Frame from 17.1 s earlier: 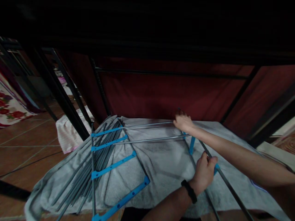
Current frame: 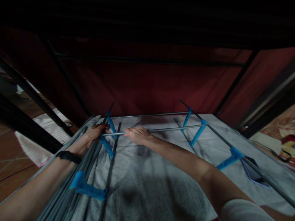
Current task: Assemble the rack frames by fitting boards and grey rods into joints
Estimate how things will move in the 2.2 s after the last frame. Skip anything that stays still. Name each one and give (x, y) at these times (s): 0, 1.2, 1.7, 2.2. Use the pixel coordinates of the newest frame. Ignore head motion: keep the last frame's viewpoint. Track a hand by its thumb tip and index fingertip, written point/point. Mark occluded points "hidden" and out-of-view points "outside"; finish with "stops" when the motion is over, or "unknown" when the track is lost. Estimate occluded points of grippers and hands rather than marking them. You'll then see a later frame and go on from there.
right hand: (124, 136)/(127, 134) (131, 136)/(133, 134) stops

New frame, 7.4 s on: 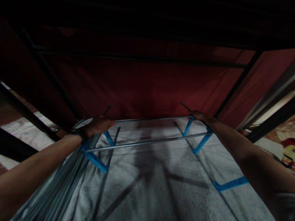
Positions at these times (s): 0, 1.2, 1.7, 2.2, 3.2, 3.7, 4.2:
grey metal rod: hidden hidden hidden (35, 201) hidden (143, 213) (145, 156)
right hand: (188, 111)/(188, 116) (189, 121)/(186, 117) (161, 201)/(155, 200) (165, 206)/(159, 201) (166, 201)/(163, 195) (179, 163)/(178, 164) (174, 139)/(175, 140)

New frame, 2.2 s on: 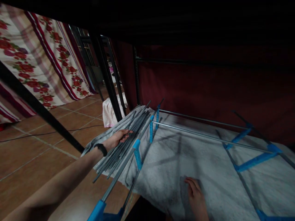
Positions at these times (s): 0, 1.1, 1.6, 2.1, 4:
rack frame of grey rods and blue boards: (198, 134) (198, 134) (198, 134) (198, 134) (196, 145)
grey metal rod: (125, 135) hidden (173, 177) (180, 143) (181, 136)
right hand: (189, 188)/(184, 182) (192, 184)/(190, 179) (213, 164)/(211, 164) (212, 143)/(213, 144) (227, 150)/(227, 147)

